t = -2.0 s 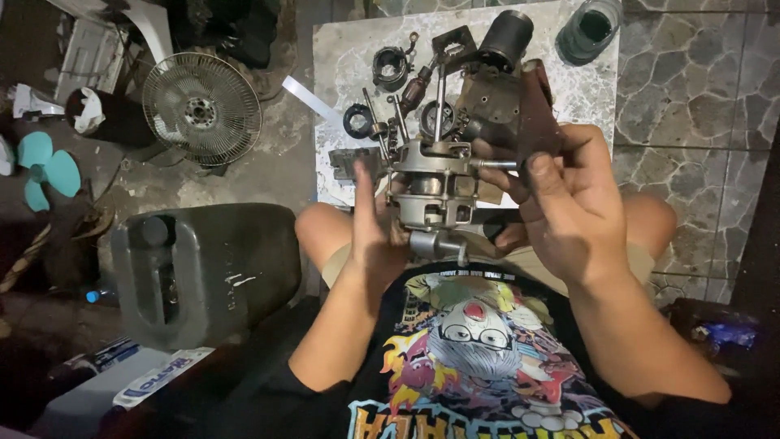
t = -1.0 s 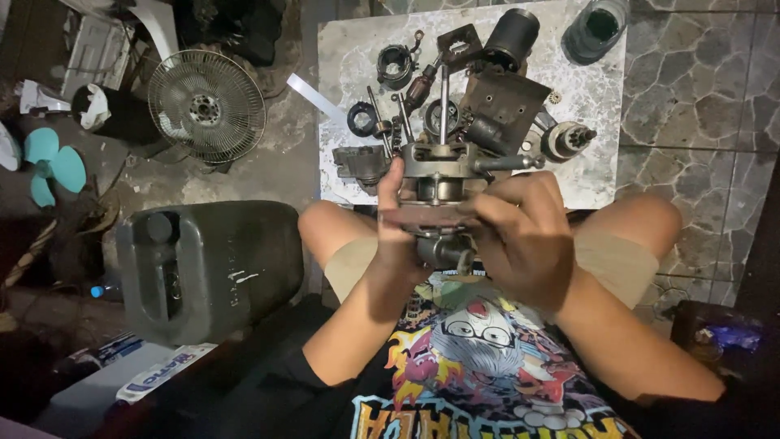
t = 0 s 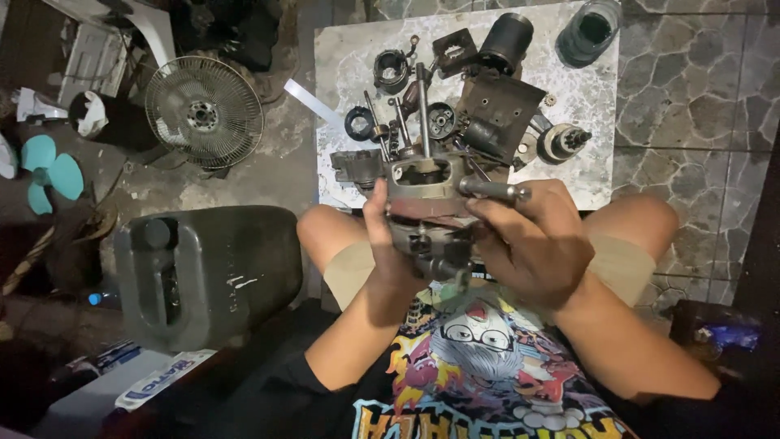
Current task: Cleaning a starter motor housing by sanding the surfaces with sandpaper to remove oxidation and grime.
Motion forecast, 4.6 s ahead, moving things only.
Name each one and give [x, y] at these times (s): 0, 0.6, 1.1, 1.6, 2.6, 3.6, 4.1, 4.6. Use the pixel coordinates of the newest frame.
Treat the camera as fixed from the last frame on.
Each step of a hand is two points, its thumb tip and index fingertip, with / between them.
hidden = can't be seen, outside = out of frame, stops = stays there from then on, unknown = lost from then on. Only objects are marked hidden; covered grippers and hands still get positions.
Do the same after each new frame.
silver metal motor housing with shafts: [431, 213] [435, 213] [432, 208] [432, 213] [438, 224] [445, 245] [453, 251] [454, 242]
folded reddish-brown sandpaper: [436, 209] [434, 220] [572, 134] [496, 211] [475, 213] [487, 223] [495, 228] [484, 211]
left hand: [365, 183]/[430, 166] [362, 188]/[439, 177] [377, 180]/[439, 172] [382, 188]/[437, 182] [385, 203]/[452, 185] [394, 205]/[445, 201] [413, 213]/[462, 218] [416, 203]/[465, 205]
right hand: [476, 221]/[470, 203] [486, 220]/[473, 211] [573, 182]/[642, 145] [509, 211]/[504, 194] [490, 214]/[487, 202] [486, 234]/[489, 210] [495, 242]/[501, 228] [492, 224]/[496, 205]

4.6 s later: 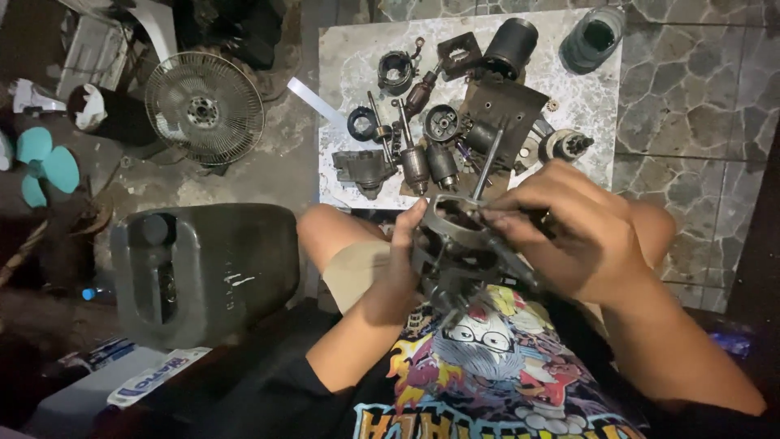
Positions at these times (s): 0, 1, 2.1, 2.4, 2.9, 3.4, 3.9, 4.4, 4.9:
silver metal motor housing with shafts: [456, 244] [464, 240] [472, 270] [463, 263] [456, 252] [446, 257] [452, 260] [451, 245] [448, 246]
folded reddish-brown sandpaper: [487, 212] [498, 223] [523, 273] [569, 242] [528, 254] [523, 267] [484, 268] [478, 251] [463, 264]
left hand: [418, 205]/[466, 208] [426, 202]/[455, 197] [431, 233]/[482, 232] [420, 237]/[466, 212] [414, 249]/[455, 223] [417, 267]/[448, 224] [439, 268]/[444, 217] [430, 249]/[427, 211] [430, 249]/[432, 208]
right hand: [494, 226]/[499, 207] [503, 233]/[502, 218] [522, 284]/[525, 271] [571, 246]/[576, 234] [541, 265]/[548, 231] [524, 283]/[534, 260] [500, 264]/[494, 255] [503, 247]/[490, 241] [481, 271]/[472, 256]

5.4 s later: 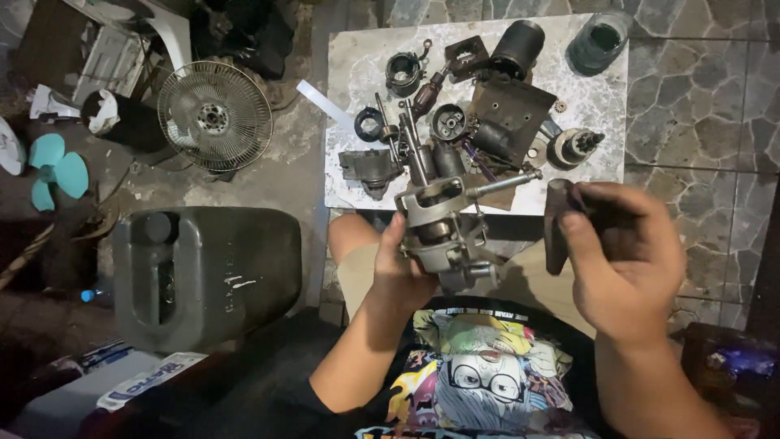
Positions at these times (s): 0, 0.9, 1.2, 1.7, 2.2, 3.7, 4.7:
silver metal motor housing with shafts: [441, 229] [444, 235] [448, 235] [440, 237] [447, 242] [447, 253] [439, 250]
folded reddish-brown sandpaper: [557, 224] [526, 220] [533, 240] [548, 223] [527, 230] [510, 253] [505, 247]
left hand: [397, 219]/[438, 199] [395, 221]/[448, 212] [418, 236]/[432, 207] [452, 262]/[414, 196] [449, 269]/[433, 196] [447, 280]/[437, 201] [444, 270]/[432, 201]
right hand: [571, 223]/[589, 193] [523, 234]/[528, 213] [526, 233]/[539, 209] [556, 222]/[580, 185] [528, 244]/[521, 223] [514, 273]/[522, 256] [499, 261]/[505, 247]

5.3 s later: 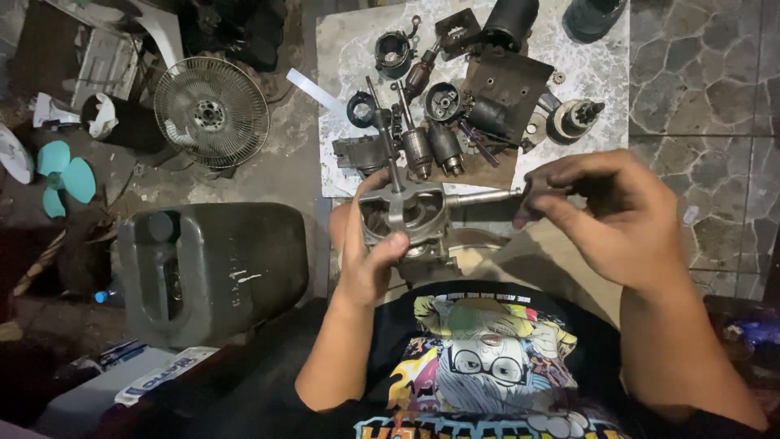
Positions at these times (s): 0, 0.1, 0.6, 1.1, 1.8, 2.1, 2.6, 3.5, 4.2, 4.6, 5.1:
silver metal motor housing with shafts: [405, 222] [407, 223] [422, 228] [416, 222] [437, 220] [437, 214] [441, 220] [436, 221] [437, 222] [436, 221] [432, 209]
folded reddish-brown sandpaper: [534, 199] [539, 185] [512, 207] [551, 187] [526, 186] [493, 191] [491, 208] [457, 190] [460, 182] [471, 186] [459, 215]
left hand: [400, 240]/[392, 175] [399, 237]/[392, 173] [433, 258]/[407, 178] [418, 247]/[392, 174] [470, 254]/[416, 178] [473, 249]/[418, 171] [474, 250]/[419, 180] [473, 250]/[422, 178] [472, 251]/[417, 177] [470, 250]/[417, 177] [465, 236]/[407, 167]
right hand: [540, 211]/[562, 182] [549, 192]/[571, 168] [512, 229]/[509, 196] [541, 201]/[550, 164] [510, 205]/[520, 173] [503, 221]/[510, 176] [481, 222]/[498, 208] [484, 239]/[469, 225] [495, 238]/[464, 208] [506, 246]/[471, 216] [472, 264]/[461, 229]

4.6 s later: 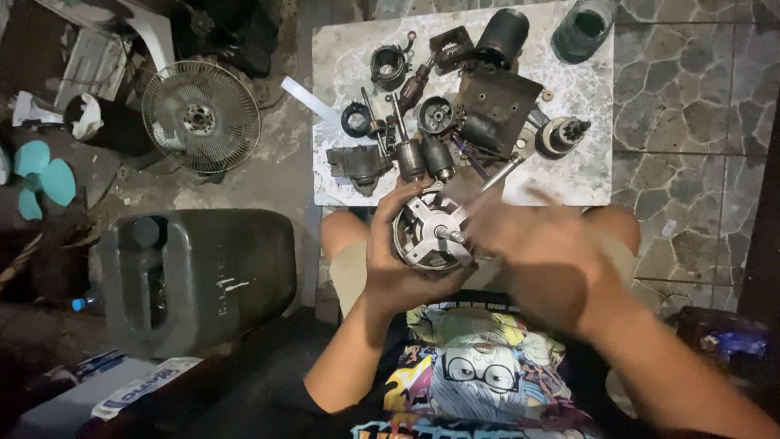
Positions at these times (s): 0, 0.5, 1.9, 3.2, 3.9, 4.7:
silver metal motor housing with shafts: [434, 232] [430, 220] [457, 252] [470, 274] [444, 228] [447, 210]
folded reddish-brown sandpaper: [468, 198] [458, 227] [523, 216] [462, 236] [562, 171] [433, 240]
left hand: [467, 261]/[417, 188] [462, 247]/[407, 177] [471, 295]/[449, 200] [476, 316]/[469, 240] [478, 262]/[429, 181] [446, 239]/[416, 179]
right hand: [502, 257]/[468, 227] [470, 275]/[461, 240] [520, 238]/[524, 197] [485, 240]/[501, 240] [566, 197]/[591, 154] [454, 277]/[444, 237]

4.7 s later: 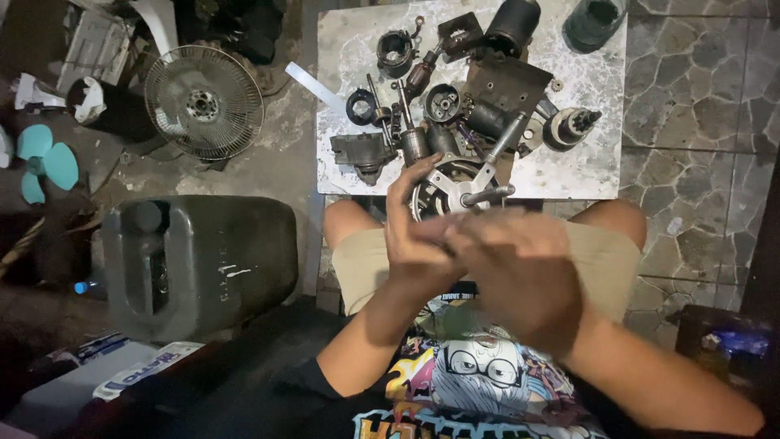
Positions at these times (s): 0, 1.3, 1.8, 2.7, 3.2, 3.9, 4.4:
silver metal motor housing with shafts: [456, 198] [457, 200] [455, 208] [480, 256] [486, 254] stops
folded reddish-brown sandpaper: [441, 228] [440, 230] [459, 243] [496, 245] [481, 259] [478, 252] [471, 255]
left hand: [453, 227]/[426, 165] [452, 226]/[423, 174] [467, 228]/[425, 175] [484, 299]/[487, 207] [485, 305]/[489, 197] stops
right hand: [461, 266]/[453, 225] [462, 272]/[449, 231] [460, 262]/[456, 252] [528, 245]/[501, 232] [504, 251]/[492, 243] [499, 251]/[491, 242] [488, 256]/[480, 249]

